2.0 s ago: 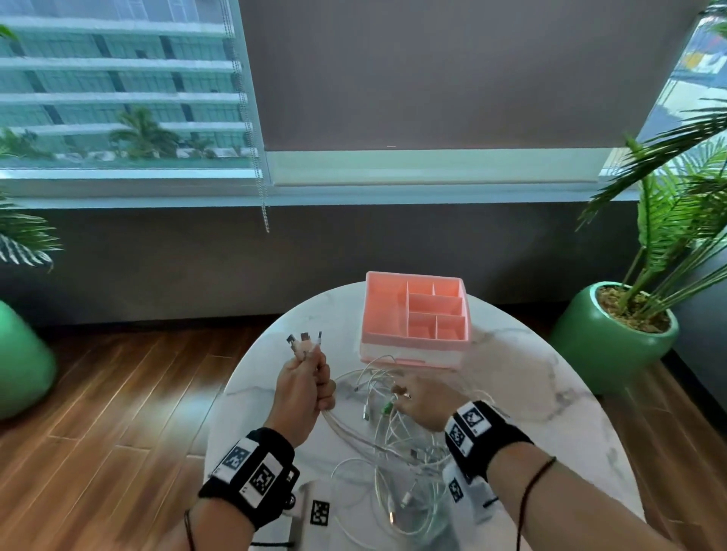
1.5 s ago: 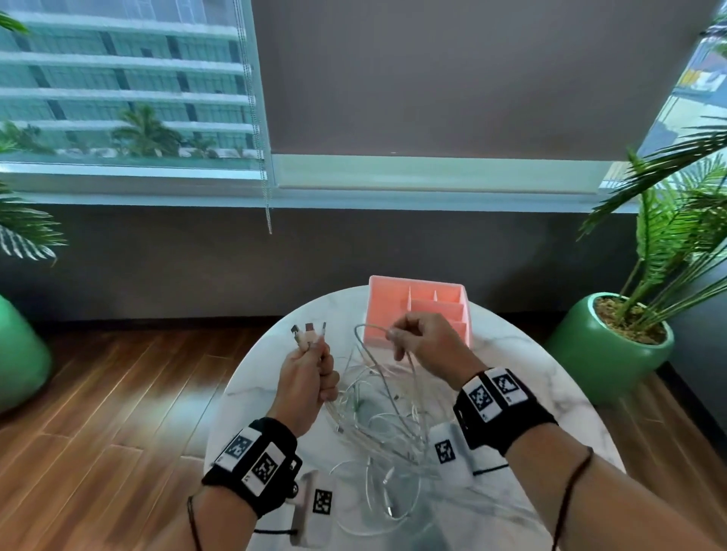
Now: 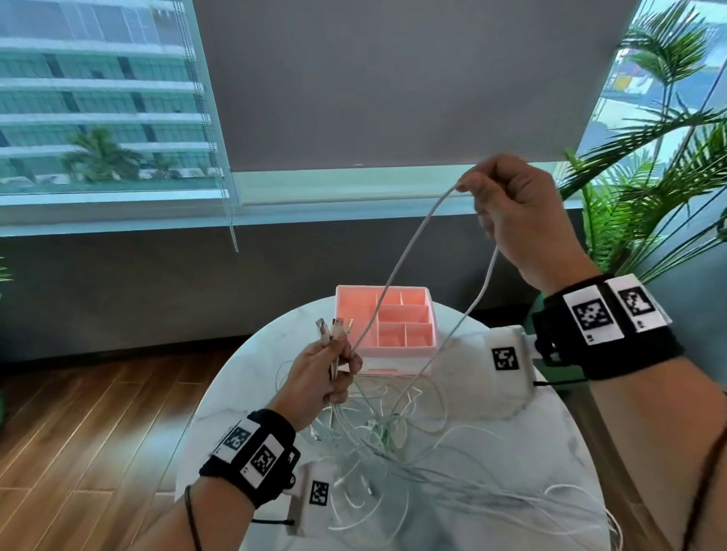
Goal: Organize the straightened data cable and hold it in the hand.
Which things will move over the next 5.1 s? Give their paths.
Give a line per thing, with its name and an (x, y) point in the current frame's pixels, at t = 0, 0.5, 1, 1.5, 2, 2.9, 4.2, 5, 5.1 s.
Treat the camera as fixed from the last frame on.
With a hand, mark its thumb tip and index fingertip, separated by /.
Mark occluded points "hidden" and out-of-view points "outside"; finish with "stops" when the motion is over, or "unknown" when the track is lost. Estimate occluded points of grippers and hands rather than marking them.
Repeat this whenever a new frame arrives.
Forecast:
bundle of white data cables: (350, 426) (349, 421) (363, 412) (337, 444) (336, 445) (337, 429) (359, 434) (337, 393) (328, 388)
white data cable: (457, 187) (502, 173) (415, 321) (436, 292) (361, 380) (352, 404) (363, 366) (399, 386) (423, 391)
left hand: (343, 334)/(344, 356) (334, 324)/(336, 345) (354, 316)/(356, 336) (341, 353)/(342, 374) (347, 360)/(352, 378) (332, 350)/(347, 364) (372, 373)/(372, 382) (295, 314)/(303, 326) (284, 309)/(292, 321)
right hand: (471, 175)/(463, 188) (548, 188)/(539, 195) (385, 360)/(398, 341) (402, 328)/(435, 291) (361, 379)/(367, 391) (360, 408)/(351, 409) (369, 342)/(348, 350) (438, 399)/(414, 399) (470, 399)/(451, 401)

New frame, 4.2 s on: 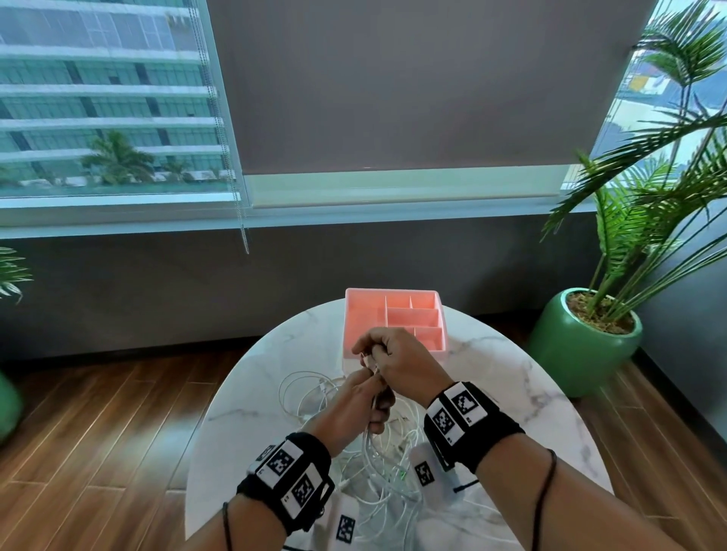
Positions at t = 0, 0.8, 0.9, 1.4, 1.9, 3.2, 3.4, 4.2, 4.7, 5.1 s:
bundle of white data cables: (368, 437) (347, 396) (337, 391) (339, 396) (336, 399) (360, 422) (374, 428) (327, 435) (307, 418) (314, 468)
white data cable: (373, 369) (408, 390) (433, 396) (535, 335) (444, 427) hidden hidden hidden hidden hidden
left hand: (382, 377)/(382, 386) (306, 317)/(314, 329) (295, 312)/(302, 324) (297, 312)/(306, 324) (288, 321)/(294, 329) (295, 357)/(299, 377) (282, 368)/(284, 385) (262, 356)/(265, 367) (236, 355)/(242, 364) (244, 394)/(246, 403)
right hand: (379, 346)/(358, 353) (448, 404)/(424, 403) (480, 405)/(460, 406) (579, 311)/(606, 335) (566, 462)/(546, 438) (487, 426)/(527, 444) (564, 405)/(592, 430) (481, 481)/(486, 442) (369, 443)/(401, 460) (479, 487)/(505, 477)

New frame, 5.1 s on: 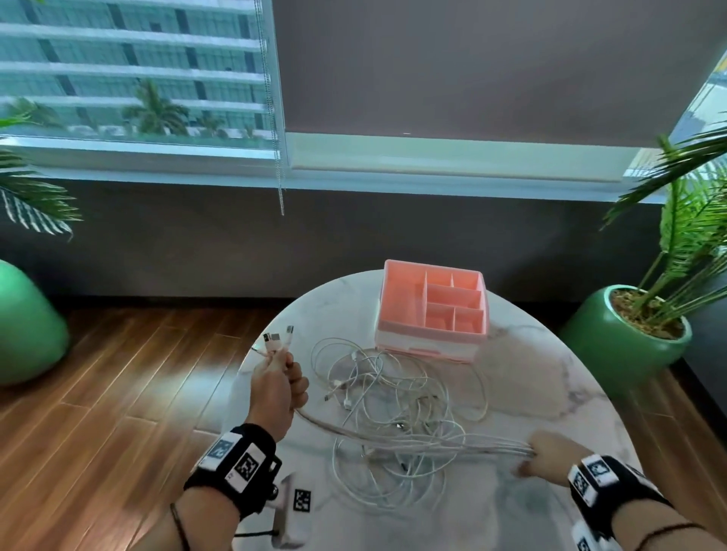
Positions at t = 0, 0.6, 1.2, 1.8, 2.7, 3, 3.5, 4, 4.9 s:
bundle of white data cables: (346, 434) (313, 439) (319, 438) (334, 436) (386, 416) (383, 418) (368, 380) (369, 364) (384, 407)
white data cable: hidden (338, 395) (340, 404) (400, 344) (415, 309) (398, 323) (395, 363) (431, 369) (432, 300)
left hand: (283, 354)/(287, 363) (289, 369)/(286, 376) (297, 353)/(293, 370) (309, 345)/(307, 363) (375, 320)/(375, 336) (376, 326)/(388, 337) (335, 302)/(347, 308) (319, 295)/(330, 306) (410, 323)/(408, 331)
right hand: (510, 475)/(539, 469) (353, 403)/(343, 406) (369, 412)/(345, 402) (412, 346)/(407, 345) (449, 301)/(433, 300) (415, 314)/(402, 313) (426, 391)/(430, 399) (492, 405)/(491, 409) (439, 274)/(431, 271)

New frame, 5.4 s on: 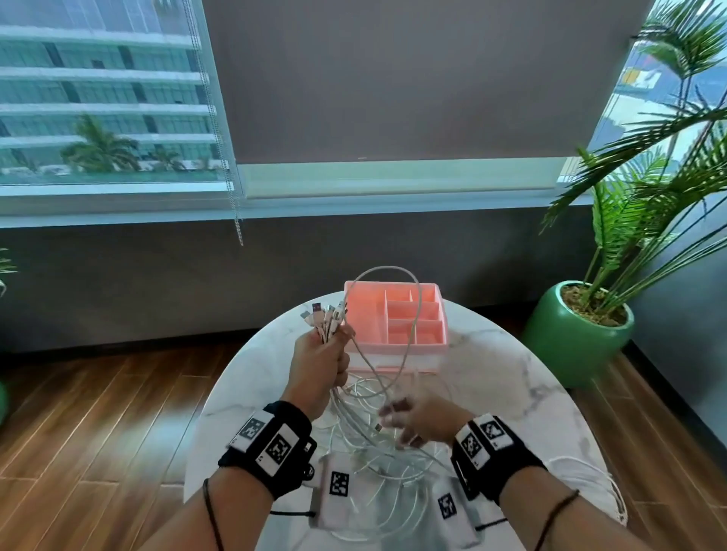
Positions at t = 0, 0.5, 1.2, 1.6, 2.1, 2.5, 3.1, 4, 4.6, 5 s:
bundle of white data cables: (348, 418) (337, 426) (344, 434) (332, 398) (342, 428) (348, 413) (353, 421) (354, 400) (374, 427) (331, 457)
white data cable: (409, 278) (475, 262) (471, 431) hidden hidden hidden hidden hidden hidden hidden
left hand: (345, 328)/(347, 335) (310, 330)/(322, 340) (316, 330)/(323, 349) (317, 321)/(322, 346) (318, 340)/(313, 361) (318, 324)/(319, 351) (342, 341)/(358, 359) (273, 317)/(286, 342) (289, 340)/(298, 367) (281, 354)/(286, 381)
right hand: (388, 417)/(382, 418) (500, 283)/(485, 296) (533, 396)/(523, 378) (325, 419)/(327, 428) (347, 429)/(349, 410) (384, 388)/(360, 352) (334, 338)/(335, 296) (452, 425)/(487, 444) (586, 439)/(595, 454) (473, 475)/(483, 452)

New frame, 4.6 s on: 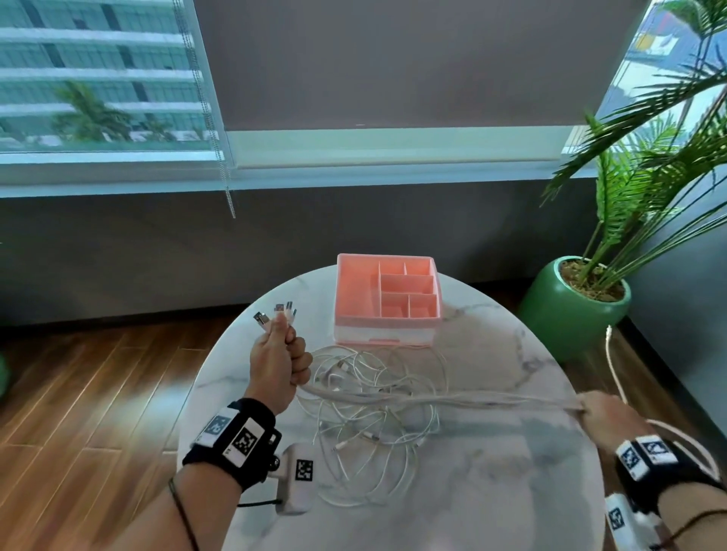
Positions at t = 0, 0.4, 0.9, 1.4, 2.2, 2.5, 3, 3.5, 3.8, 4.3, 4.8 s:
bundle of white data cables: (363, 399) (319, 428) (297, 448) (303, 442) (323, 420) (328, 416) (327, 403) (328, 404) (328, 405) (305, 385) (327, 406)
white data cable: hidden hidden (360, 419) (373, 410) (368, 281) (363, 348) (353, 348) (344, 367) (339, 372) (369, 383) (361, 276)
left hand: (276, 313)/(285, 340) (268, 327)/(273, 354) (269, 342)/(272, 373) (277, 333)/(280, 365) (295, 307)/(293, 339) (313, 312)/(304, 339) (309, 311)/(324, 331) (306, 308)/(332, 340) (303, 316)/(321, 337) (248, 308)/(259, 326) (317, 299)/(306, 329)
right hand: (574, 410)/(583, 425) (461, 445)/(472, 423) (357, 426)/(360, 436) (382, 419)/(378, 417) (403, 239)/(393, 235) (353, 310)/(340, 305) (337, 312)/(345, 275) (331, 321)/(336, 285) (324, 344)/(332, 303) (412, 398)/(428, 410) (378, 279)/(379, 288)

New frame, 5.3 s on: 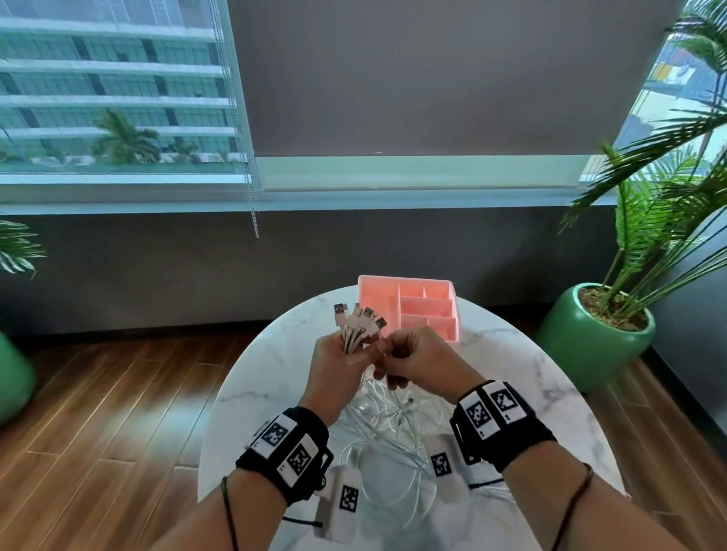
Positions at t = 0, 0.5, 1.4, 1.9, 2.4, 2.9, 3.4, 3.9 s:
bundle of white data cables: (358, 418) (350, 413) (359, 430) (358, 416) (359, 410) (350, 417) (373, 419) (361, 422)
white data cable: (379, 361) (391, 371) (451, 289) (437, 300) (415, 346) (413, 315) (384, 239) (417, 267)
left hand: (382, 343)/(378, 351) (352, 331)/(344, 345) (400, 356)/(394, 355) (383, 336)/(372, 342) (369, 322)/(360, 327) (356, 327)/(349, 332) (387, 332)/(397, 346) (373, 338)/(367, 340)
right hand: (378, 364)/(379, 366) (420, 403)/(421, 404) (415, 252)/(410, 258) (396, 273)/(393, 280) (398, 347)/(395, 341) (412, 348)/(405, 357) (403, 259)/(386, 270) (412, 320)/(405, 311)

